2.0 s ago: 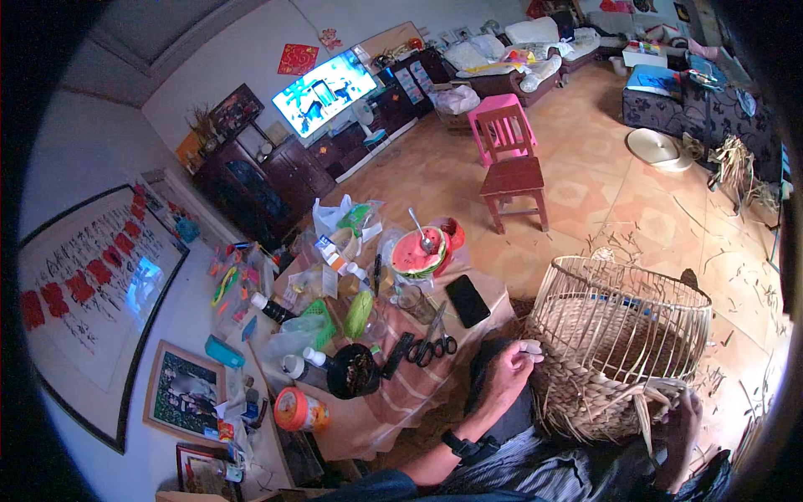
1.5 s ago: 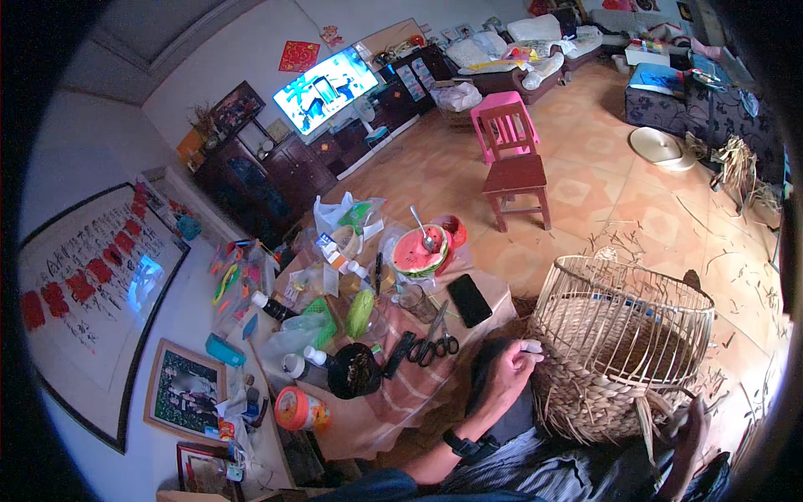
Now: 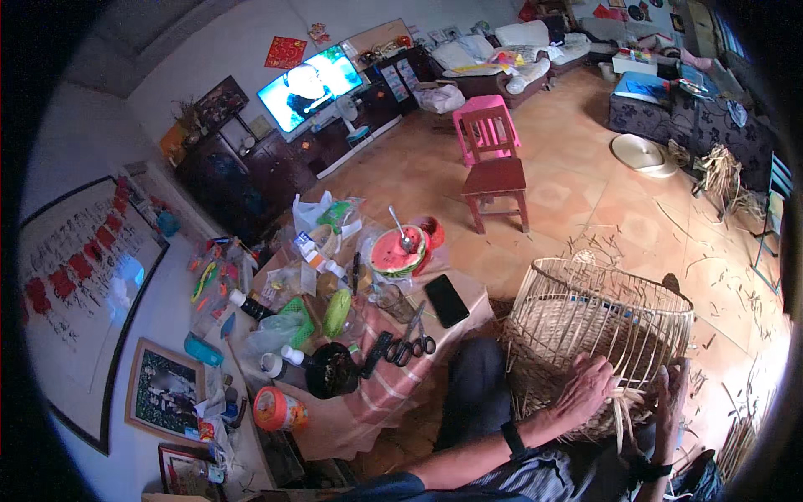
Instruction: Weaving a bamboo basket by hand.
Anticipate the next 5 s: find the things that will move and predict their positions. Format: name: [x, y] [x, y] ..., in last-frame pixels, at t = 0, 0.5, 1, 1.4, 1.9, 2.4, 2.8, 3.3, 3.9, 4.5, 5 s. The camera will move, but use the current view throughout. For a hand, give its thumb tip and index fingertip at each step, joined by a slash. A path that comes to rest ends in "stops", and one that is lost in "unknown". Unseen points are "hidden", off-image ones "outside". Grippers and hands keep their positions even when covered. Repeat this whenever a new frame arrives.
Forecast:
left hand: [614, 378]/[606, 377] [580, 355]/[569, 361] [571, 371]/[589, 362] [581, 381]/[601, 372] [581, 376]/[596, 363] [580, 395]/[599, 381] [589, 389]/[596, 378] [596, 389]/[606, 367] [598, 385]/[605, 369] [600, 387]/[613, 368] [606, 375]/[615, 362]
right hand: [663, 369]/[668, 365] [637, 377]/[649, 372] [610, 405]/[626, 383] [601, 400]/[613, 384] [588, 421]/[610, 406] [603, 433]/[593, 435] [699, 411]/[697, 401] [624, 377]/[620, 377] [637, 357]/[634, 359] [626, 338]/[633, 341] [620, 344]/[623, 341]

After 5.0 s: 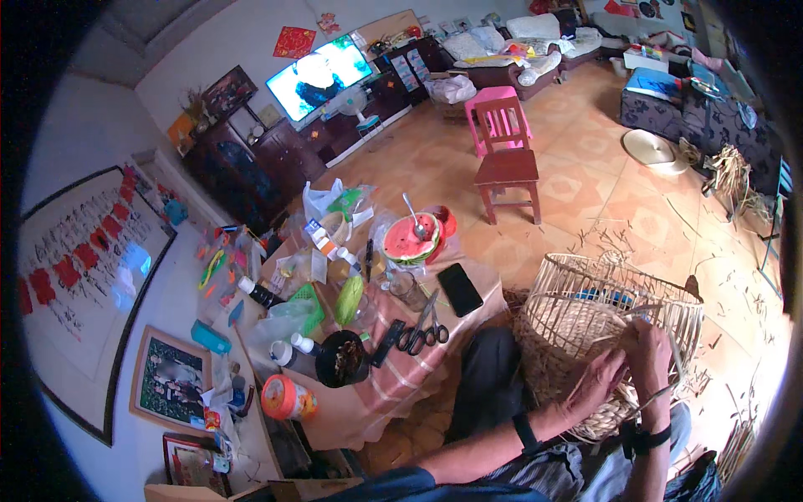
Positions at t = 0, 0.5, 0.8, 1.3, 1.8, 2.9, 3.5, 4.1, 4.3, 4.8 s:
left hand: [615, 368]/[624, 355] [618, 365]/[617, 354] [609, 372]/[607, 360] [597, 383]/[602, 363] [595, 385]/[606, 361] [590, 371]/[615, 355] [596, 374]/[609, 362] [597, 382]/[606, 369] [592, 370]/[598, 361] [611, 363]/[608, 364]
right hand: [630, 336]/[632, 334] [641, 358]/[653, 349] [637, 380]/[644, 370] [613, 394]/[626, 387] [604, 427]/[600, 441] [684, 475]/[681, 474] [629, 398]/[628, 385] [617, 387]/[624, 379] [615, 365]/[626, 358] [626, 367]/[632, 359]

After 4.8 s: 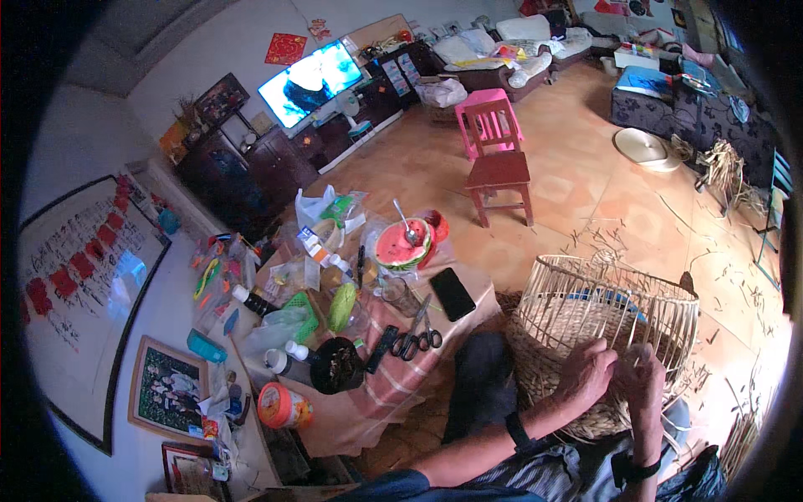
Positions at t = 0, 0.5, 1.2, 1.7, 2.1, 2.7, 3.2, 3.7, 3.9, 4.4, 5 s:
partly woven basket: [602, 343] [604, 346] [628, 351] [626, 343] [620, 341] [617, 337] [620, 338] [622, 340] [624, 339] [616, 342] [612, 349]
thin dried straw strand: hidden hidden hidden [676, 474] [676, 474] [649, 490] [642, 485] [635, 496] [635, 496] hidden hidden
left hand: [608, 364]/[605, 365] [597, 370]/[613, 352] [587, 369]/[586, 357] [578, 358]/[572, 357] [570, 359]/[572, 354] [565, 358]/[567, 349] [571, 358]/[572, 351] [575, 360]/[577, 352] [575, 362]/[577, 356] [578, 362]/[573, 363] [601, 377]/[604, 370]
right hand: [623, 367]/[630, 360] [627, 372]/[631, 365] [640, 416]/[647, 404] [630, 489]/[631, 490] [618, 474]/[625, 468] outside [618, 497]/[625, 500] [564, 480]/[564, 483] [585, 479]/[579, 481] [682, 467]/[680, 458] [640, 402]/[644, 393]

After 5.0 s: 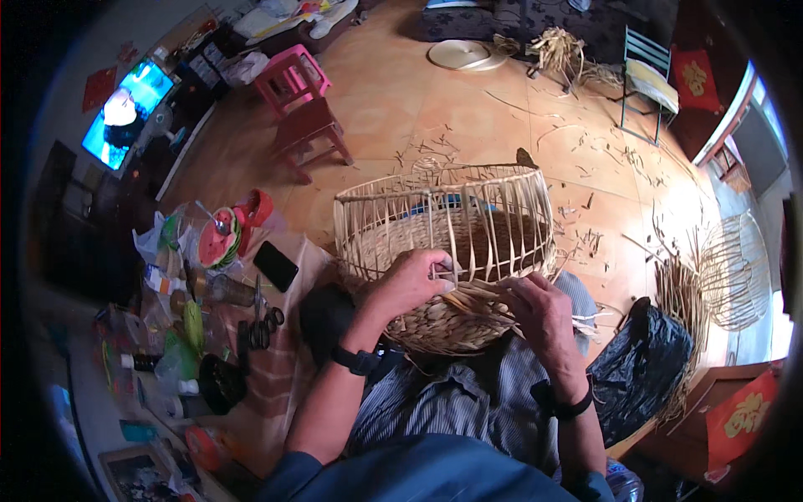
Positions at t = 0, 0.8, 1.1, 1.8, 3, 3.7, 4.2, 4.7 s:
right hand: [509, 298]/[508, 287] [481, 295]/[485, 286] [485, 299]/[484, 279] [495, 301]/[490, 289] [482, 318]/[487, 308] [475, 334]/[483, 331] [527, 272]/[520, 297] [584, 244]/[564, 256]

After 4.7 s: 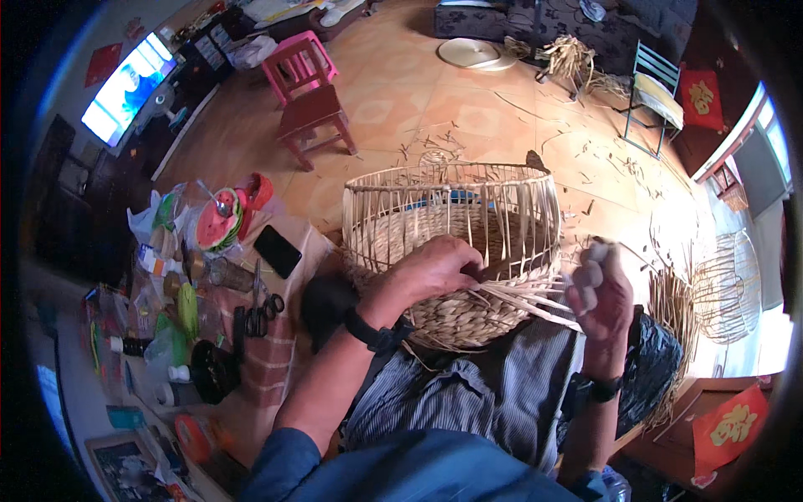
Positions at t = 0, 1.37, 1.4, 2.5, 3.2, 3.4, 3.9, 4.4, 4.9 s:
partly woven basket: [452, 252] [454, 251] [454, 252] [451, 249] [445, 244] [447, 246] [462, 250] [471, 243] [461, 237]
left hand: [472, 288]/[476, 269] [487, 316]/[470, 265] [487, 316]/[471, 264] [456, 272]/[450, 275] [419, 250]/[409, 263] [418, 250]/[409, 261] [463, 285]/[447, 280] [416, 274]/[402, 271] [388, 276]/[380, 275]
right hand: [596, 249]/[578, 259] [488, 243]/[482, 224] [488, 245]/[485, 224] [512, 267]/[519, 266] [479, 271]/[487, 276] [496, 267]/[495, 273] [519, 325]/[515, 327] [626, 340]/[616, 345] [541, 356]/[545, 346]

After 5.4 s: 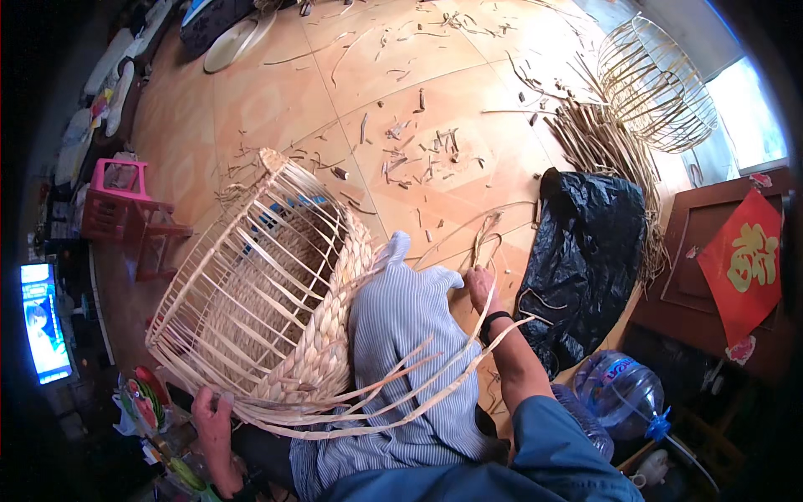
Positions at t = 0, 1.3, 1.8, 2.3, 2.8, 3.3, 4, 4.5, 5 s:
partly woven basket: [261, 291] [266, 295] [264, 297] [259, 299] [256, 299] [251, 309] [238, 348] [235, 347] [234, 356]
long folded straw strip: [483, 245] [430, 273] [570, 293] [544, 316] [537, 307] [548, 281] [280, 413] [268, 412] [260, 410]
left hand: [227, 396]/[223, 397] [232, 408]/[226, 400] [225, 393]/[221, 393] [223, 382]/[223, 384] [216, 389]/[219, 386] [227, 383]/[226, 386] [250, 378]/[242, 356] [249, 369]/[236, 340] [247, 376]/[240, 356]
right hand: [470, 280]/[469, 275] [445, 272]/[450, 271] [568, 288]/[564, 291] [548, 311]/[548, 314] [537, 314]/[542, 312] [556, 290]/[556, 285] [350, 416]/[354, 407] [335, 409]/[333, 395] [332, 402]/[331, 388]

